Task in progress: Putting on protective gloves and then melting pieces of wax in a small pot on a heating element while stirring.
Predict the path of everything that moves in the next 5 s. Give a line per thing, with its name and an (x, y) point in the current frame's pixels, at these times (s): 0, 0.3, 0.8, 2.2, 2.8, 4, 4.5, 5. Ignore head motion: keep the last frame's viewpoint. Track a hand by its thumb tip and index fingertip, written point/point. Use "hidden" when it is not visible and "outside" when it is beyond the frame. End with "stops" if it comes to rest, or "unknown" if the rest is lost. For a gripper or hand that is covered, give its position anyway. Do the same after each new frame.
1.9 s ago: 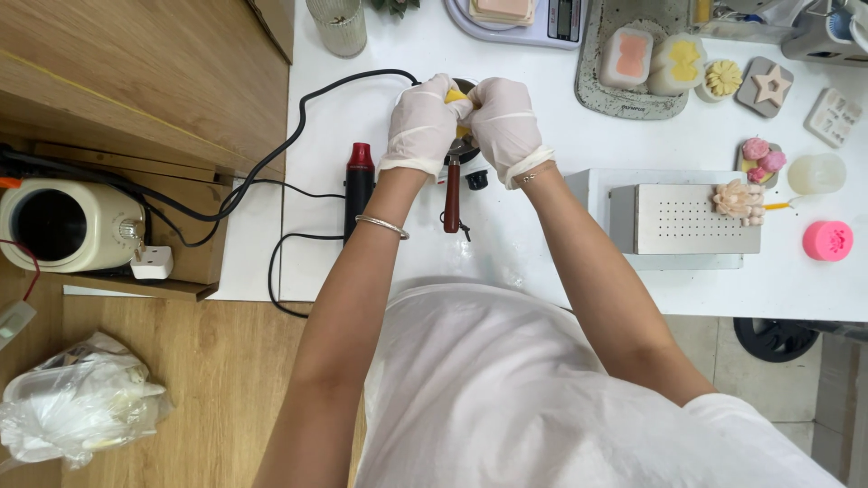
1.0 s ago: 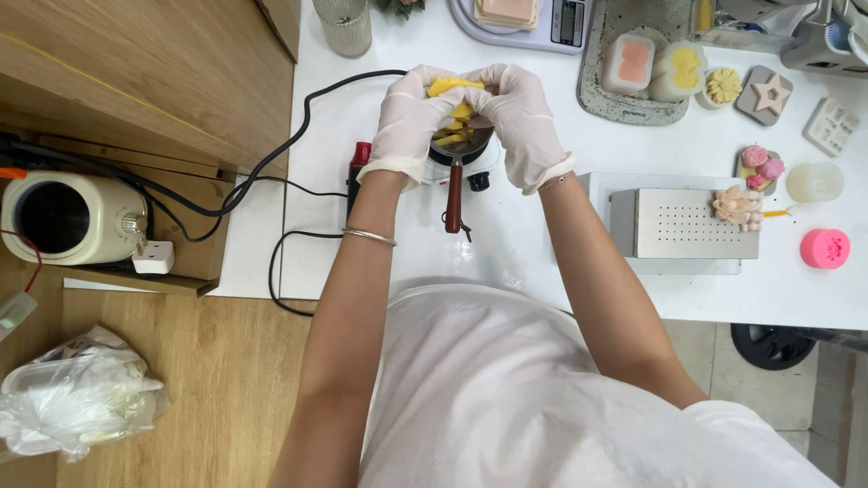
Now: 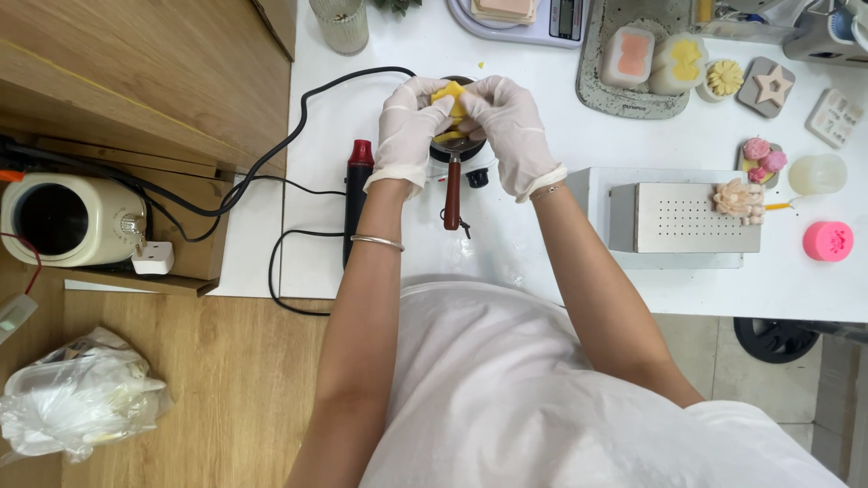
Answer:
black heat gun with red nozzle: (355, 203) (355, 203) (355, 203) (355, 203) (355, 203) (355, 203) (355, 203) (363, 224)
small metal pot with wooden handle: (456, 136) (456, 136) (456, 136) (456, 136) (456, 136) (465, 124) (473, 126) (473, 126)
thin gold stirring spoon: (489, 115) (489, 115) (489, 115) (489, 115) (489, 115) (500, 122) (500, 121) (506, 162)
yellow wax pieces: (449, 96) (485, 45) (437, 124) (465, 125) stops
left hand: (450, 100)/(448, 89) (483, 38)/(469, 61) (429, 79)/(445, 106) (417, 74)/(407, 96) (422, 149)/(414, 164) (475, 192)/(472, 197) (438, 209)/(428, 196) (384, 261)/(347, 259)
right hand: (465, 94)/(465, 98) (494, 16)/(488, 44) (436, 104)/(440, 142) (498, 44)/(494, 34) (502, 34)/(506, 37) (515, 127)/(514, 121) (518, 131)/(522, 121) (570, 185)/(564, 164)

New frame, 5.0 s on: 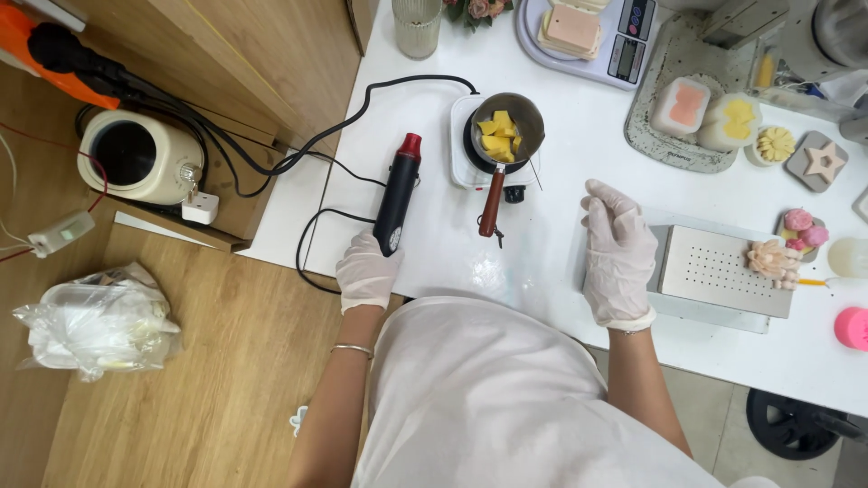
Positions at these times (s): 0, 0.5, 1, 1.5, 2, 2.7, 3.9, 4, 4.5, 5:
black heat gun with red nozzle: (397, 195) (380, 259) (452, 226) (452, 223) (498, 167) (399, 95) (468, 104) (472, 106) (473, 108) (466, 107)
thin gold stirring spoon: (534, 171) (534, 171) (534, 171) (534, 171) (534, 171) (534, 171) (561, 139) (569, 135) (550, 142) (563, 128)
left hand: (402, 252)/(368, 243) (363, 310)/(340, 275) (56, 60)/(36, 48) (136, 11)/(75, 66) (483, 219)/(425, 139) (379, 21)/(398, 31) (497, 40)/(497, 50) (503, 44)/(502, 51) (510, 43)/(508, 52) (501, 44)/(499, 53)
right hand: (597, 204)/(595, 184) (378, 287)/(354, 223) (428, 264)/(425, 233) (425, 260)/(418, 232) (465, 232)/(459, 183) (543, 194)/(575, 133) (578, 142)/(571, 140) (589, 139)/(579, 136) (554, 156)/(550, 148) (573, 141)/(568, 133)

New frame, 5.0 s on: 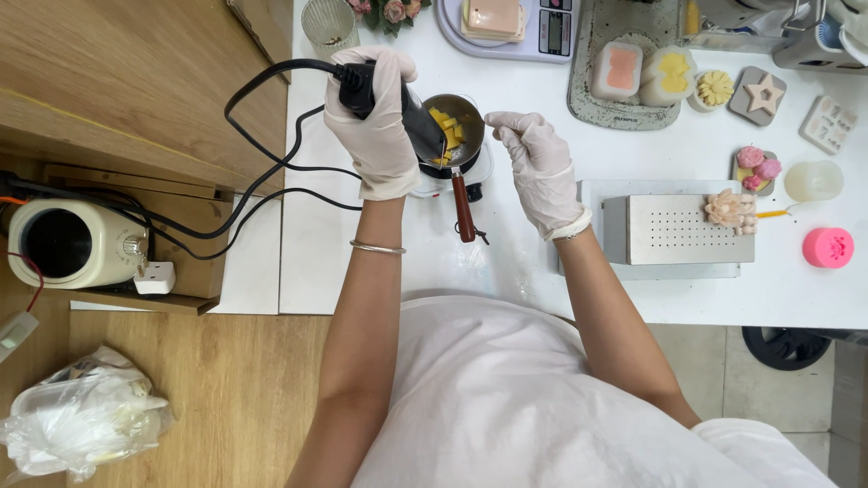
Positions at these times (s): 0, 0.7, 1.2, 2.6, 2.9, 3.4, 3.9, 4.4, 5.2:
thin gold stirring spoon: (486, 123) (476, 122) (474, 135) (473, 136) (482, 147) (481, 133) (471, 155) (467, 144) (470, 142)
right hand: (499, 134)/(493, 126) (497, 136)/(482, 122) (492, 142)/(481, 136) (495, 143)/(479, 131) (502, 143)/(491, 140) (498, 137)/(486, 133) (486, 144)/(476, 148) (483, 145)/(475, 145) (491, 139)/(478, 137)

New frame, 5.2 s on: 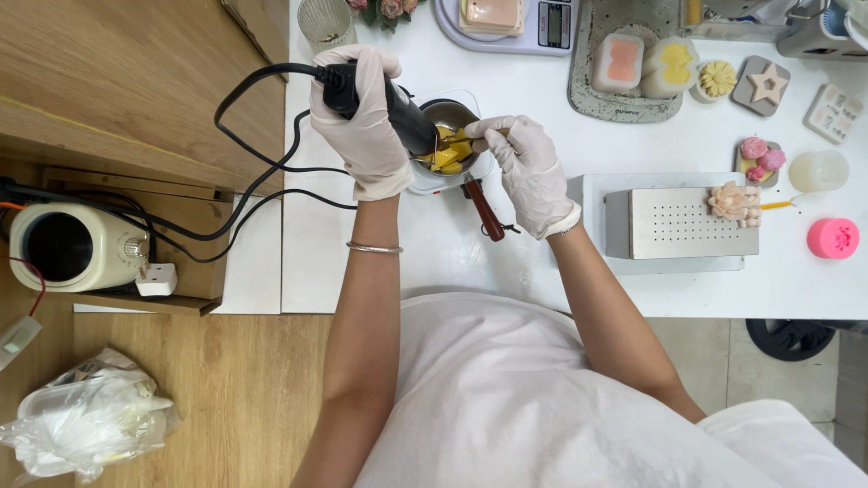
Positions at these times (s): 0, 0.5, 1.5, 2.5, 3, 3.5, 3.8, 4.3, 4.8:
thin gold stirring spoon: (468, 138) (473, 129) (476, 125) (477, 144) (473, 136) (478, 145) (488, 133) (480, 130) (489, 143)
right hand: (489, 134)/(476, 133) (491, 133)/(482, 126) (487, 134)/(475, 118) (499, 138)/(487, 132) (494, 141)/(481, 125) (497, 137)/(487, 137) (507, 131)/(491, 130) (493, 139)/(488, 130) (506, 134)/(493, 136)

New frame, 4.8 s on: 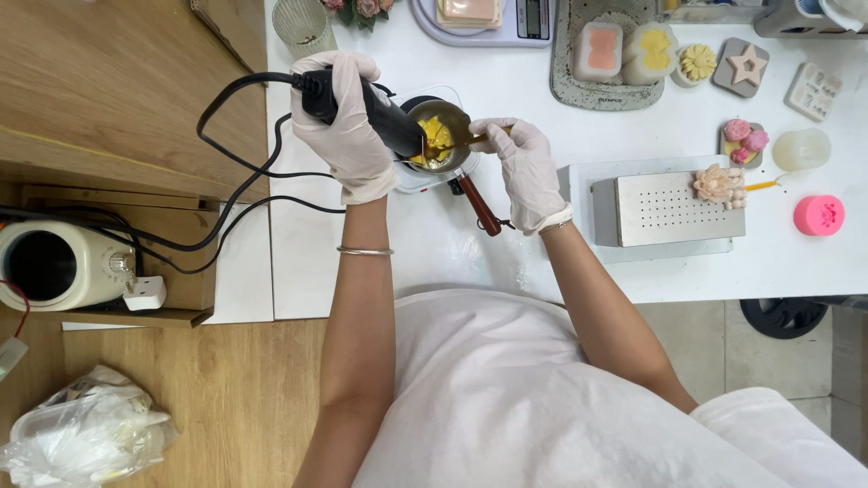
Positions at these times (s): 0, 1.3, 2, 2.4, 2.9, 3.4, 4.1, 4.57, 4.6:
right hand: (488, 127)/(475, 130) (499, 129)/(487, 126) (492, 131)/(480, 124) (489, 136)/(477, 131) (499, 143)/(484, 139) (482, 148)/(468, 139) (494, 143)/(485, 140) (483, 147)/(473, 141) (484, 147)/(473, 141)

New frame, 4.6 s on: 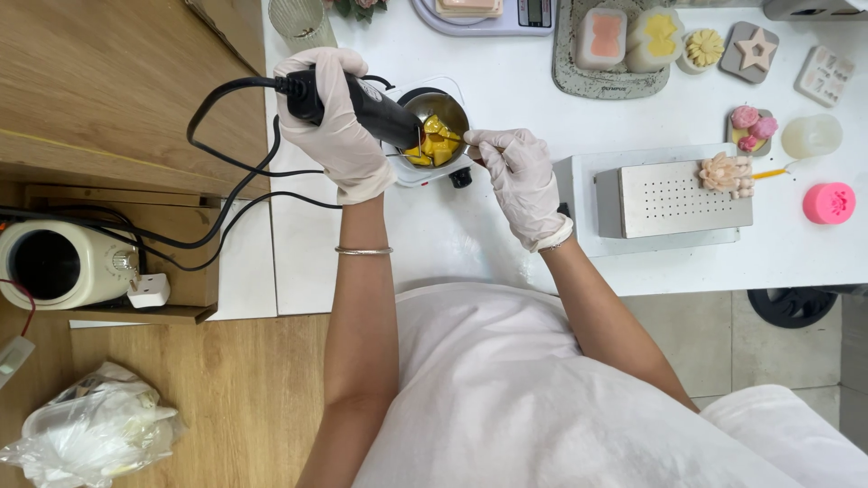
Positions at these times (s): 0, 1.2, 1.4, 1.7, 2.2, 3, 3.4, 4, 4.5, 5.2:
black heat gun with red nozzle: (357, 110) (357, 112) (358, 112) (360, 111) (359, 111) (368, 112) (374, 114) (375, 114) (363, 108) (393, 90)
thin gold stirring spoon: (458, 138) (458, 140) (466, 134) (468, 133) (472, 139) (468, 144) (470, 146) (468, 148) (468, 150) (441, 154)
left hand: (330, 59)/(338, 65) (334, 61)/(342, 69) (333, 61)/(339, 68) (335, 60)/(343, 70) (334, 60)/(340, 67) (345, 60)/(353, 69) (355, 62)/(361, 72) (359, 60)/(362, 69) (341, 54)/(348, 61) (397, 23)/(393, 41)
right hand: (484, 144)/(474, 138) (480, 145)/(468, 142) (485, 139)/(476, 135) (488, 137)/(478, 135) (496, 136)/(487, 135) (488, 143)/(481, 141) (489, 142)/(479, 142) (488, 141)/(480, 143) (487, 143)/(479, 143) (464, 158)/(453, 149)

